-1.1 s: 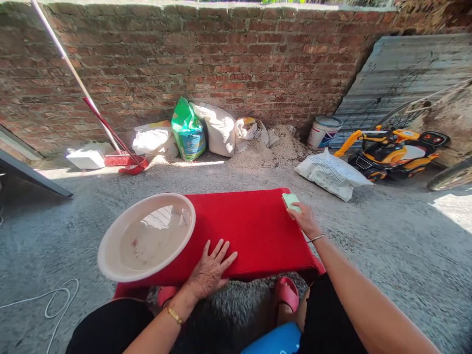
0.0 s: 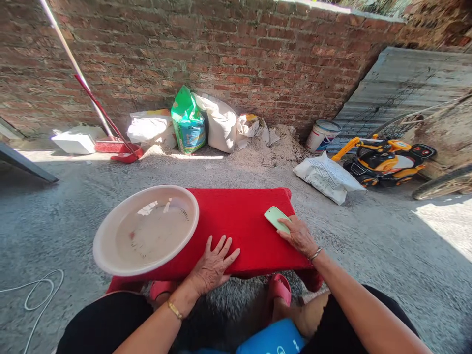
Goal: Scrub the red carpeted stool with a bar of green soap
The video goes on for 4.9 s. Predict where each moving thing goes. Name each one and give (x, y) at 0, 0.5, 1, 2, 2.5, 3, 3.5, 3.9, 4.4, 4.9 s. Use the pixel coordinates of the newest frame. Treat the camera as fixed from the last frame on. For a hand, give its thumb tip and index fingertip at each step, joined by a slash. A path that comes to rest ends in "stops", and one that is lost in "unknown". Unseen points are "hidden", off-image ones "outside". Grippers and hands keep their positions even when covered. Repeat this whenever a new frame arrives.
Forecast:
pale green soap-shaped scrub brush: (277, 219) (281, 206) (301, 207) (243, 212) (210, 215) (291, 210) (228, 234) (276, 236) (241, 246) (205, 268)
left hand: (233, 278)/(240, 252) (232, 278)/(239, 251) (232, 277)/(240, 251) (232, 279)/(240, 253) (232, 279)/(240, 253) (232, 278)/(240, 252) (238, 301)/(245, 293) (220, 309)/(222, 302) (220, 308)/(223, 305) (220, 313)/(223, 310)
right hand: (280, 231)/(280, 221) (279, 215)/(282, 209) (296, 213)/(301, 209) unknown

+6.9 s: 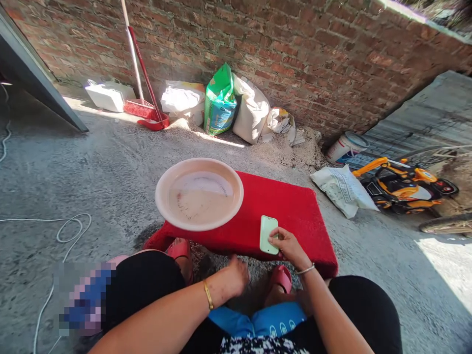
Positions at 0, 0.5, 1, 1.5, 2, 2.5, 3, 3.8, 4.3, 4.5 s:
pale green soap-shaped scrub brush: (269, 235) (264, 210) (338, 230) (286, 240) (348, 252) (287, 243) (333, 261) (330, 267) (303, 224) (263, 207)
left hand: (241, 284)/(243, 278) (241, 280)/(241, 275) (241, 280)/(243, 278) (274, 261)/(278, 257) (251, 235)/(253, 222) (247, 231)/(248, 218) (251, 232)/(249, 219) (247, 219)/(247, 220) (246, 229)/(246, 221) (246, 231)/(247, 221)
right hand: (268, 239)/(271, 239) (263, 214)/(264, 213) (336, 230)/(335, 231) (289, 241)/(287, 241) (348, 251)/(346, 252) (295, 247)/(293, 247) (337, 269)/(332, 267) (349, 279)/(336, 274) (306, 227)/(303, 228) (270, 209)/(267, 207)

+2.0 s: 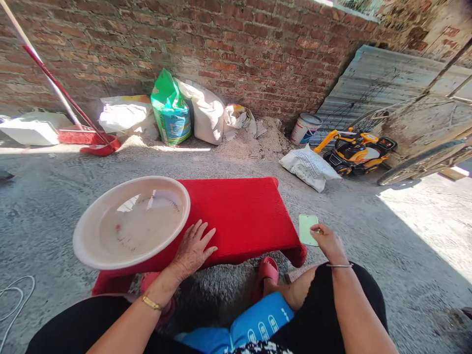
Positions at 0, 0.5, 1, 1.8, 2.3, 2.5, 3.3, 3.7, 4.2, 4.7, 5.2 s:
pale green soap-shaped scrub brush: (308, 230) (248, 241) (294, 245) (297, 250) (261, 217) (222, 211) (265, 203) (273, 208) (301, 211) (227, 202) (270, 193)
left hand: (214, 245)/(214, 230) (209, 241)/(209, 227) (212, 241)/(210, 227) (201, 231)/(206, 230) (206, 240)/(207, 231) (208, 242)/(208, 231) (208, 242)/(208, 231) (211, 241)/(209, 230) (216, 241)/(216, 228) stops
right hand: (307, 230)/(307, 230) (255, 243)/(255, 244) (298, 252)/(295, 251) (313, 256)/(302, 254) (263, 220)/(262, 221) (228, 211)/(227, 210) (262, 211)/(261, 203) (268, 215)/(269, 207) (293, 211)/(295, 208) (228, 212)/(227, 203) (266, 199)/(269, 194)

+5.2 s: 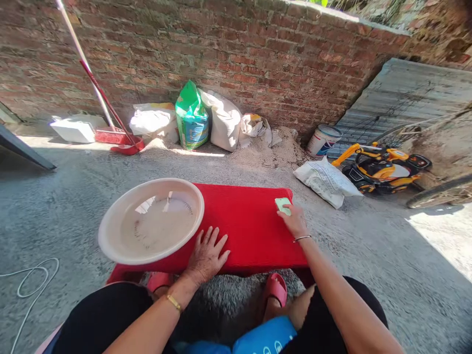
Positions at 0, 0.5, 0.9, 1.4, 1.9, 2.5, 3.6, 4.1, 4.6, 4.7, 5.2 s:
pale green soap-shaped scrub brush: (283, 206) (255, 204) (310, 210) (215, 198) (300, 204) (211, 209) (256, 179) (219, 180) (263, 182) (234, 185) (259, 195)
right hand: (279, 212)/(282, 206) (253, 212)/(255, 205) (301, 211)/(306, 211) (215, 207)/(216, 199) (292, 208)/(297, 204) (206, 219)/(208, 211) (256, 184)/(257, 182) (220, 185)/(220, 184) (261, 187)/(263, 184) (233, 193)/(236, 189) (257, 204)/(259, 199)

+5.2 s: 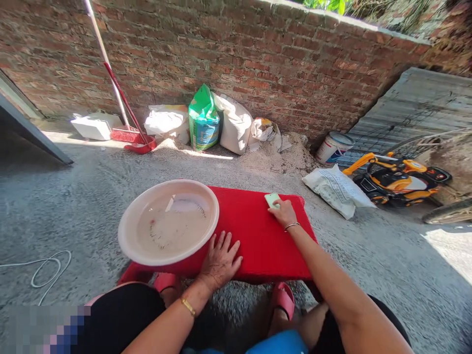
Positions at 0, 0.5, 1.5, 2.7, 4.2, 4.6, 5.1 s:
pale green soap-shaped scrub brush: (273, 201) (246, 210) (236, 229) (312, 260) (308, 278) (259, 273) (312, 271)
left hand: (241, 256)/(240, 242) (250, 295)/(255, 288) (259, 345)/(253, 333) (241, 296)/(248, 290) (199, 252)/(207, 245) (221, 253)/(226, 248) (234, 256)/(238, 252)
right hand: (270, 209)/(273, 205) (240, 219)/(246, 214) (228, 237)/(238, 236) (299, 268)/(309, 268) (304, 290)/(313, 293) (251, 291)/(259, 287) (304, 282)/(313, 283)

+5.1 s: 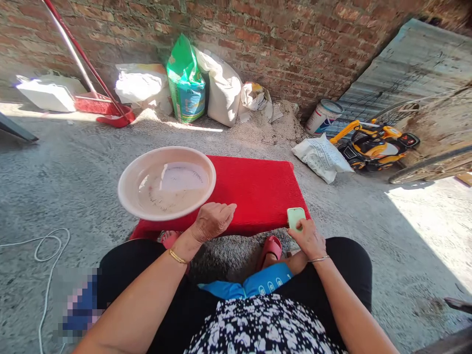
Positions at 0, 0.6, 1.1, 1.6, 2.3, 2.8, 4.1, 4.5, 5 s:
pale green soap-shaped scrub brush: (296, 219) (302, 224) (301, 225) (307, 229) (283, 227) (291, 227) (299, 191) (283, 199) (321, 200)
left hand: (232, 210)/(235, 207) (224, 226)/(235, 211) (225, 225)/(235, 210) (226, 226)/(236, 210) (225, 225)/(235, 210) (225, 225)/(236, 210) (228, 229)/(235, 211) (225, 224)/(234, 209) (225, 227)/(233, 210)
right hand: (290, 228)/(296, 228) (296, 231)/(302, 232) (289, 229)/(295, 233) (295, 232)/(300, 235) (280, 233)/(282, 232) (284, 233)/(288, 234) (295, 199)/(298, 194) (281, 209)/(282, 202) (316, 206)/(318, 203)

